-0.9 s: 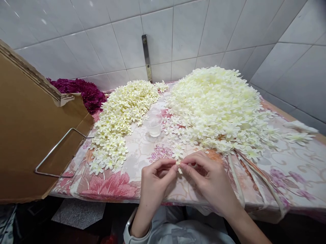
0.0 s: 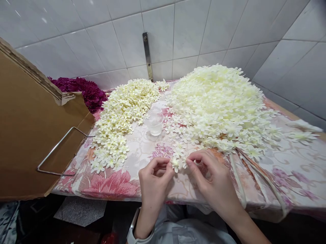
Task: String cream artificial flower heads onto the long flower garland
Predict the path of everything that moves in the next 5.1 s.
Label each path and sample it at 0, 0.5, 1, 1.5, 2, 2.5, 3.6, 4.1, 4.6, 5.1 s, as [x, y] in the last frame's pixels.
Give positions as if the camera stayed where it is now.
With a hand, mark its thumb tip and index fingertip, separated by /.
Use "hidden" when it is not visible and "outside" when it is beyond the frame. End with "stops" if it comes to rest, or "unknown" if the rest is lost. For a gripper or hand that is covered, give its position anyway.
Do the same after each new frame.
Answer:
cream artificial flower head: [176, 163] [179, 163] [179, 159] [177, 157] [178, 155] [176, 158] [178, 159] [174, 159] [177, 159] [177, 158]
left hand: [172, 163]/[171, 163] [181, 166]/[180, 162] [176, 163]/[177, 161] [175, 162]/[177, 163] [175, 161]/[177, 162] [174, 162]/[175, 165] [178, 165]/[173, 157] [171, 160]/[167, 159] [175, 163]/[171, 160] [176, 163]/[172, 161]
right hand: [189, 160]/[187, 165] [187, 160]/[185, 163] [186, 161]/[184, 163] [188, 155]/[203, 163] [194, 152]/[194, 154] [188, 155]/[188, 144] [182, 160]/[181, 166] [190, 153]/[190, 157] [182, 160]/[179, 166] [183, 163]/[181, 165]

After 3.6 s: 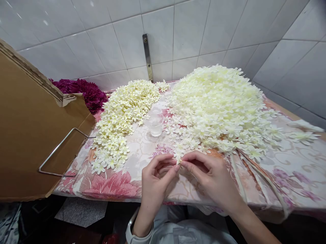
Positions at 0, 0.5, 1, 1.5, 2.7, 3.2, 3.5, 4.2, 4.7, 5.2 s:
cream artificial flower head: [179, 160] [175, 160] [177, 160] [177, 159] [178, 160] [180, 161] [182, 164] [175, 167] [180, 161] [180, 160]
left hand: [178, 165]/[174, 158] [171, 161]/[168, 160] [175, 164]/[171, 161] [176, 164]/[173, 162] [177, 164]/[174, 162] [178, 164]/[174, 163] [182, 168]/[178, 163] [164, 157]/[167, 156] [178, 165]/[182, 170] [179, 166]/[180, 170]
right hand: [182, 161]/[182, 167] [191, 154]/[190, 157] [183, 160]/[180, 166] [183, 163]/[182, 166] [183, 163]/[180, 166] [186, 161]/[183, 167] [191, 161]/[184, 168] [181, 170]/[179, 175] [185, 165]/[184, 170] [186, 164]/[181, 157]

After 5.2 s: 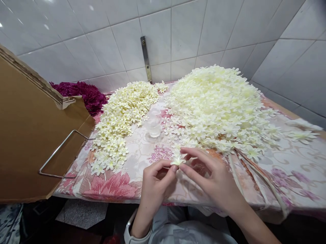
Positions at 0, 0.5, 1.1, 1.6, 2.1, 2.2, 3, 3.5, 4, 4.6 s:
cream artificial flower head: [178, 161] [185, 163] [190, 161] [195, 162] [198, 162] [197, 162] [184, 160] [203, 167] [187, 164] [197, 165]
left hand: [176, 167]/[178, 170] [179, 168]/[182, 163] [183, 163]/[186, 160] [189, 164]/[193, 164] [192, 165]/[196, 166] [193, 166]/[198, 167] [180, 159]/[185, 161] [197, 166]/[200, 167] [181, 161]/[184, 164] [190, 165]/[193, 168]
right hand: [183, 165]/[179, 157] [184, 168]/[190, 177] [195, 163]/[194, 169] [198, 165]/[202, 166] [200, 164]/[203, 162] [200, 164]/[205, 162] [207, 159]/[212, 159] [206, 167]/[216, 162] [208, 162]/[214, 160] [205, 166]/[209, 163]

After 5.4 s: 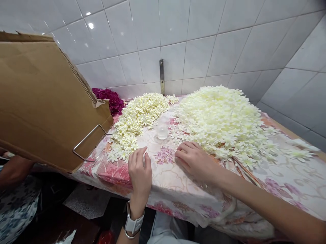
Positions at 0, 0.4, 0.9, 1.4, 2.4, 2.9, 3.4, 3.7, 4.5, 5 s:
cream artificial flower head: hidden hidden [133, 148] [141, 146] [163, 148] [165, 152] [167, 153] [172, 158] [168, 154] [175, 151]
left hand: [145, 154]/[147, 149] [131, 152]/[133, 149] [135, 149]/[137, 148] [141, 149]/[142, 146] [159, 148]/[157, 147] [162, 151]/[162, 150] [171, 152]/[174, 158] [171, 153]/[172, 161] [167, 150]/[172, 153] [174, 152]/[174, 154]
right hand: [180, 156]/[179, 160] [194, 147]/[194, 148] [173, 126]/[169, 132] [147, 123]/[147, 120] [165, 150]/[161, 147] [173, 153]/[169, 154] [175, 158]/[163, 152] [174, 156]/[165, 155] [180, 148]/[173, 148] [178, 153]/[175, 149]

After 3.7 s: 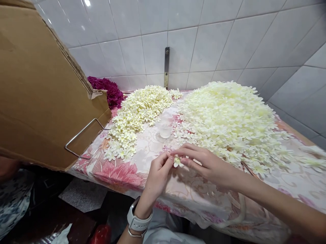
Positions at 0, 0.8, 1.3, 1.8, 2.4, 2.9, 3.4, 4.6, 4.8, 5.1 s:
cream artificial flower head: [177, 162] [172, 157] [180, 154] [177, 157] [184, 160] [184, 162] [185, 162] [182, 161] [183, 160] [185, 162]
left hand: [176, 155]/[176, 164] [171, 152]/[176, 156] [180, 156]/[178, 157] [181, 159]/[176, 157] [185, 164]/[183, 160] [185, 164]/[183, 161] [184, 164]/[184, 161] [182, 163]/[181, 160] [182, 163]/[181, 158] [187, 168]/[184, 160]
right hand: [180, 161]/[169, 158] [186, 150]/[177, 149] [184, 156]/[180, 152] [190, 155]/[188, 153] [192, 163]/[190, 160] [193, 163]/[190, 163] [194, 164]/[191, 162] [211, 127]/[211, 127] [189, 158]/[189, 157] [188, 163]/[189, 167]

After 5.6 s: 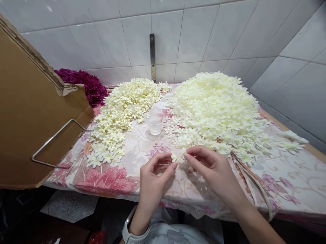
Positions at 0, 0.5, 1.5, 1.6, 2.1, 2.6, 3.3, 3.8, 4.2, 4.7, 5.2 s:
right hand: [186, 156]/[186, 158] [189, 152]/[186, 151] [183, 160]/[182, 165] [184, 157]/[183, 163] [188, 155]/[185, 158] [184, 161]/[181, 166] [182, 163]/[183, 165] [193, 153]/[191, 155] [181, 161]/[178, 166] [180, 161]/[177, 166] [190, 155]/[187, 155]

